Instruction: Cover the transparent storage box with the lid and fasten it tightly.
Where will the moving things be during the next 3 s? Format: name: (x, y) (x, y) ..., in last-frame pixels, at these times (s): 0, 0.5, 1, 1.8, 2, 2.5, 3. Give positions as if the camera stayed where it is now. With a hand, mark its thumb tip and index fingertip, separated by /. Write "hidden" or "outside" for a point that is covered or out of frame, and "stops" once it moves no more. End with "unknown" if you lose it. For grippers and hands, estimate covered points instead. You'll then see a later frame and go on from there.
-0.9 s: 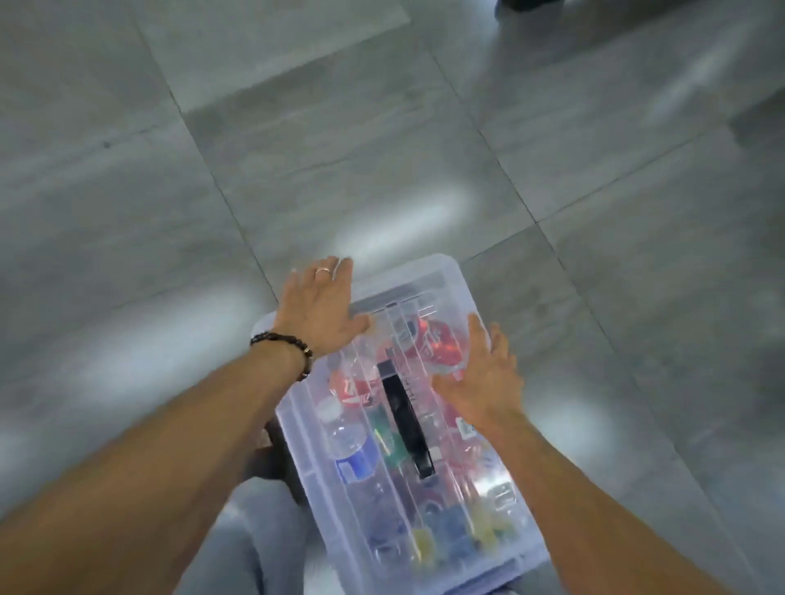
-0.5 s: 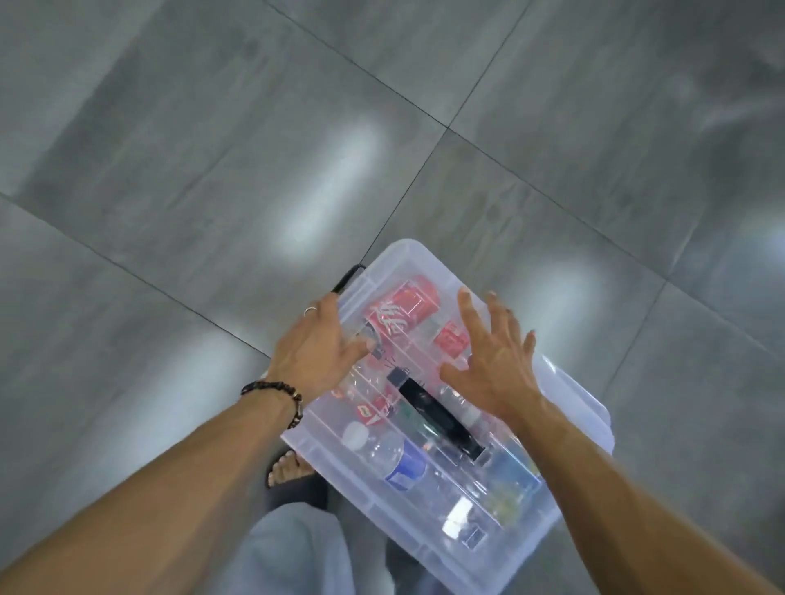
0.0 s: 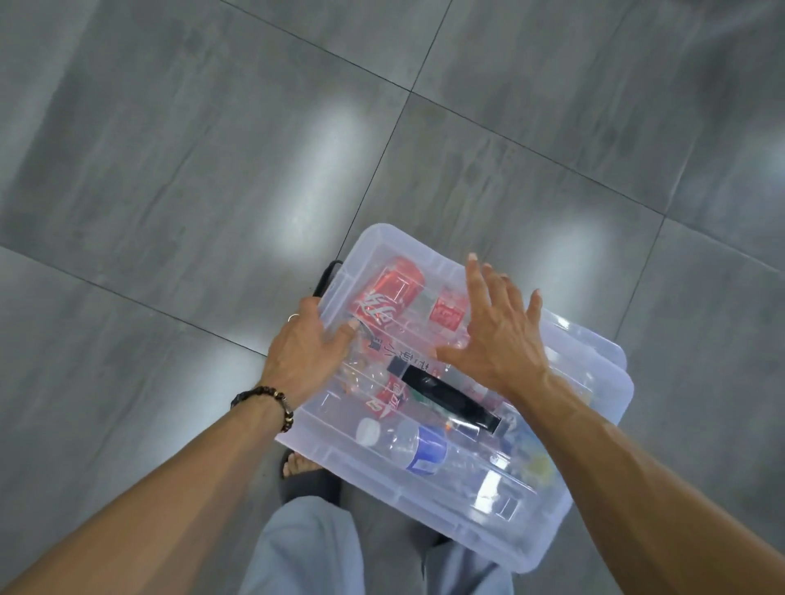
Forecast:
transparent box lid with black handle: (449, 396) (463, 393) (452, 384) (464, 386) (460, 386) (451, 380) (451, 380)
left hand: (355, 316)/(328, 309) (345, 315)/(330, 304) (352, 327)/(306, 304) (418, 409)/(434, 320) (419, 408)/(455, 330) (508, 477)/(581, 411) (504, 476)/(581, 413)
right hand: (428, 346)/(473, 254) (419, 353)/(460, 263) (392, 380)/(426, 277) (430, 378)/(458, 292) (522, 421)/(575, 360) (549, 458)/(610, 452) (583, 447)/(585, 449)

